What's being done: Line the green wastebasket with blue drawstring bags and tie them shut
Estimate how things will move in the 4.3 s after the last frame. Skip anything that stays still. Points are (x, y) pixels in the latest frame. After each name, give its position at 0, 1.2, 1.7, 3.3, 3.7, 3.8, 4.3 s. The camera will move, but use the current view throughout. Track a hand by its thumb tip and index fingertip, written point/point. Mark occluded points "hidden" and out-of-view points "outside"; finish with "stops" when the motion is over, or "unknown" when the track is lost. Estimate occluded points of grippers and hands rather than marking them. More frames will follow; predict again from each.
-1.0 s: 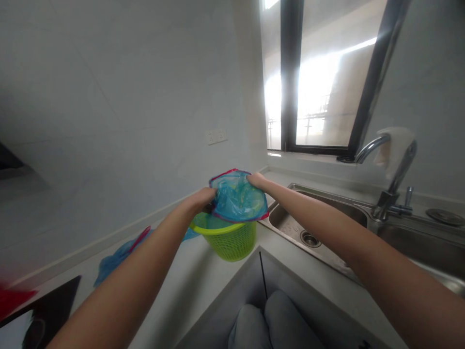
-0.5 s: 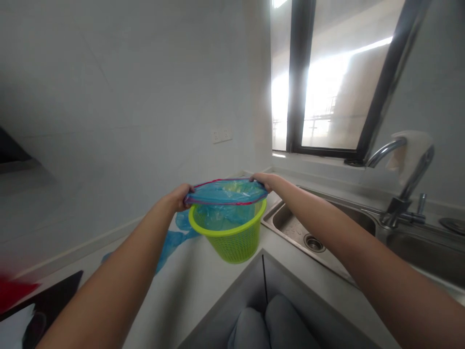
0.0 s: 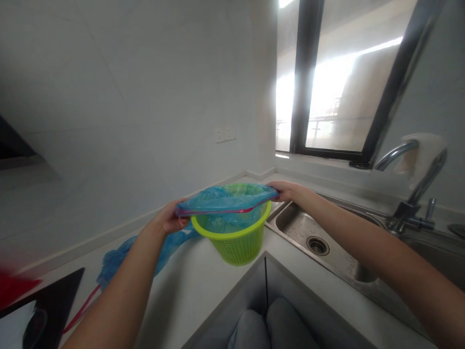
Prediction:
blue plastic bag with red drawstring: (228, 207) (236, 217) (239, 220) (240, 210) (239, 210) (237, 211) (231, 209)
left hand: (190, 202)/(186, 204) (201, 249)/(206, 247) (210, 216)/(218, 213) (203, 217)/(203, 216) unknown
right hand: (261, 189)/(263, 188) (278, 241)/(269, 241) (280, 212)/(278, 213) (282, 200)/(281, 197) (281, 203)/(280, 199) (281, 201)/(280, 197) (271, 193)/(268, 191)

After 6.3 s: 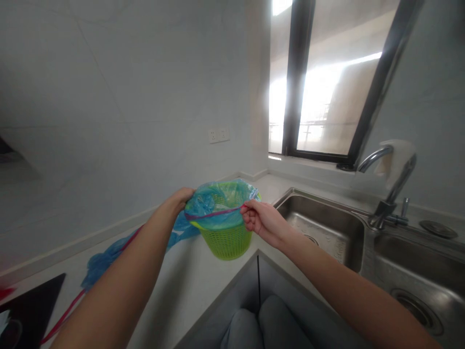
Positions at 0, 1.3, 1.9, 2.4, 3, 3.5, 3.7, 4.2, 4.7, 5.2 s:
blue plastic bag with red drawstring: (222, 205) (219, 201) (216, 197) (218, 196) (212, 196) (214, 194) (211, 198) (213, 195) (213, 197) (218, 195)
left hand: (203, 194)/(200, 193) (193, 192)/(188, 194) (172, 184)/(171, 181) (147, 197)/(138, 191) (149, 199)/(152, 183) (152, 197)/(155, 182) (150, 200)/(152, 184) (137, 203)/(130, 191) (144, 199)/(145, 186) (151, 195)/(145, 191)
right hand: (243, 203)/(242, 213) (242, 180)/(248, 179) (248, 185)/(252, 188) (269, 161)/(273, 166) (255, 176)/(260, 179) (263, 168)/(269, 172) (262, 170)/(272, 181) (272, 170)/(278, 178) (264, 176)/(275, 185) (280, 171)/(284, 164)

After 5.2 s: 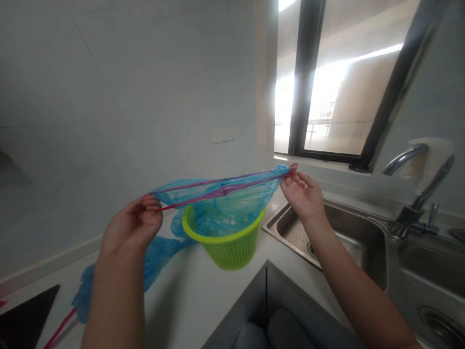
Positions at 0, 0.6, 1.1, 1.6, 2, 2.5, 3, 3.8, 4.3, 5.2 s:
blue plastic bag with red drawstring: (225, 202) (220, 203) (223, 203) (225, 213) (228, 221) (228, 219) (228, 217) (227, 220) (229, 219) (220, 213)
left hand: (151, 201)/(144, 197) (130, 193)/(134, 186) (108, 200)/(120, 195) (170, 188)/(163, 177) (230, 184)/(227, 188) (231, 183)/(220, 181) (221, 183)/(213, 185) (224, 188)/(224, 187) (222, 191)/(227, 191) (195, 190)/(185, 188)
right hand: (295, 174)/(300, 166) (282, 174)/(284, 174) (289, 169)/(290, 172) (277, 156)/(267, 168) (221, 182)/(219, 190) (224, 174)/(231, 191) (221, 175)/(228, 185) (224, 192)/(232, 190) (235, 199)/(228, 204) (249, 197)/(256, 213)

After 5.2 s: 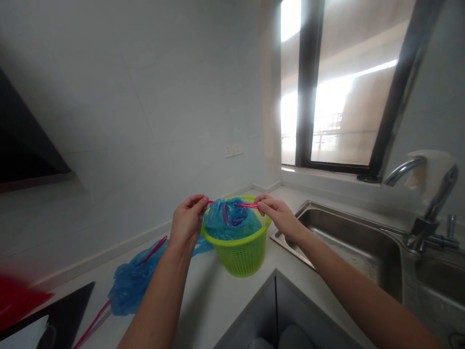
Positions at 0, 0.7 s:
left hand: (212, 199)/(204, 197) (203, 198)/(200, 196)
right hand: (257, 205)/(263, 219) (291, 194)/(288, 203)

